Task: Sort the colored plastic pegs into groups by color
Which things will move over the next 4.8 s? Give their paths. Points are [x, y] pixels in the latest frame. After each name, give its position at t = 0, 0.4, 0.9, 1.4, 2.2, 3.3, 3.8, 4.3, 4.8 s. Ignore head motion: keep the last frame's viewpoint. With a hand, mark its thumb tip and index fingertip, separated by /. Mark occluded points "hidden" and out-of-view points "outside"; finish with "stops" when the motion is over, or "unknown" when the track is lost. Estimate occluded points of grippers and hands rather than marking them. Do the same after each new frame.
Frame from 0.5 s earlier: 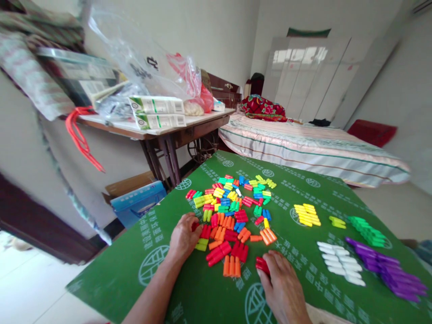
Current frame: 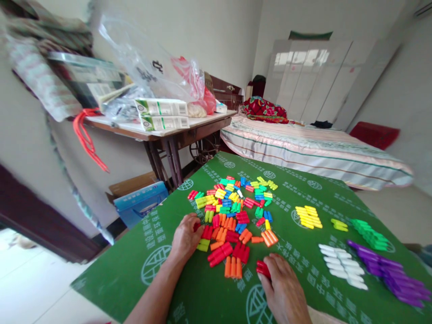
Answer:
right hand: [262, 272]/[263, 261] [263, 275]/[263, 264] [265, 278]/[263, 267] [278, 281]/[274, 261] [289, 295]/[278, 270] [283, 288]/[274, 265] stops

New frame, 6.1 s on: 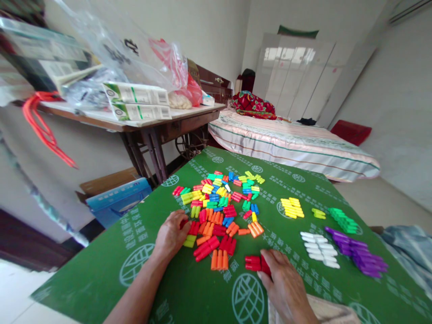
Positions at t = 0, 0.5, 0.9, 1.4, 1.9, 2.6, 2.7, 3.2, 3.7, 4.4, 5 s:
right hand: [264, 271]/[261, 252] [262, 270]/[257, 253] [262, 269]/[257, 255] [262, 269]/[257, 256] [262, 269]/[257, 256] [262, 269]/[257, 257] [262, 269]/[257, 256] [262, 269]/[257, 256] [262, 269]/[257, 256] [259, 263]/[259, 254] [259, 262]/[258, 255]

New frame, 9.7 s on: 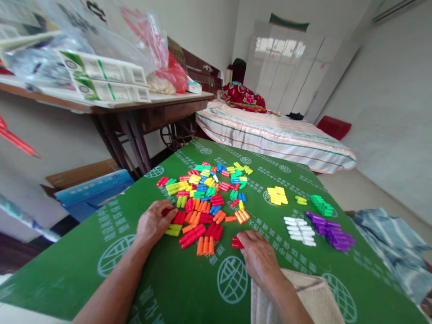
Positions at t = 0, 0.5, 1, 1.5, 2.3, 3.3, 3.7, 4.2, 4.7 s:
red peg block: [238, 243] [249, 240] stops
left hand: [176, 210]/[174, 211] [176, 210]/[174, 212] [176, 210]/[175, 212] [176, 210]/[174, 212] [176, 211]/[174, 213] [175, 212]/[173, 214] [181, 214]/[178, 216] [183, 219]/[184, 220] [204, 226]/[208, 223]
right hand: [249, 248]/[237, 242] [256, 245]/[248, 240] [261, 249]/[248, 237] [260, 248]/[249, 242] [263, 243]/[254, 239] [269, 229]/[267, 227] stops

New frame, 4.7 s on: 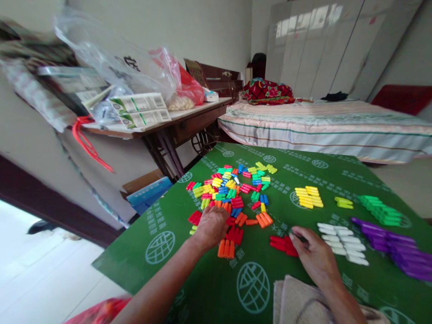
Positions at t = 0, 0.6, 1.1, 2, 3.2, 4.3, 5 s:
red peg block: [292, 247] [292, 247] [292, 247] [296, 246] [304, 250] stops
red peg block: [235, 235] [235, 235] [239, 233] [245, 231] [297, 224] [301, 230] [301, 230]
small red peg block: [230, 221] [231, 219] hidden hidden hidden [287, 230] [284, 229]
right hand: [293, 235]/[291, 231] [293, 235]/[291, 231] [298, 229]/[295, 228] [287, 244]/[282, 238] [319, 227]/[317, 225] [317, 228]/[317, 228] [313, 228]/[314, 229]

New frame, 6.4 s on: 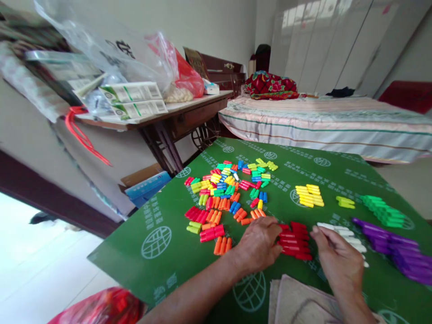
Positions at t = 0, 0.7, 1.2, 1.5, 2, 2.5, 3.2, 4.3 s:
red peg block: [193, 213] [195, 214] [192, 211] [229, 208] [305, 222] [299, 225] stops
left hand: [280, 249]/[283, 238] [193, 218]/[195, 217] [192, 214]/[193, 214] [227, 216]/[231, 210] [297, 227]/[302, 226] [295, 227]/[297, 223] [207, 236]/[213, 230] [209, 243]/[212, 237]

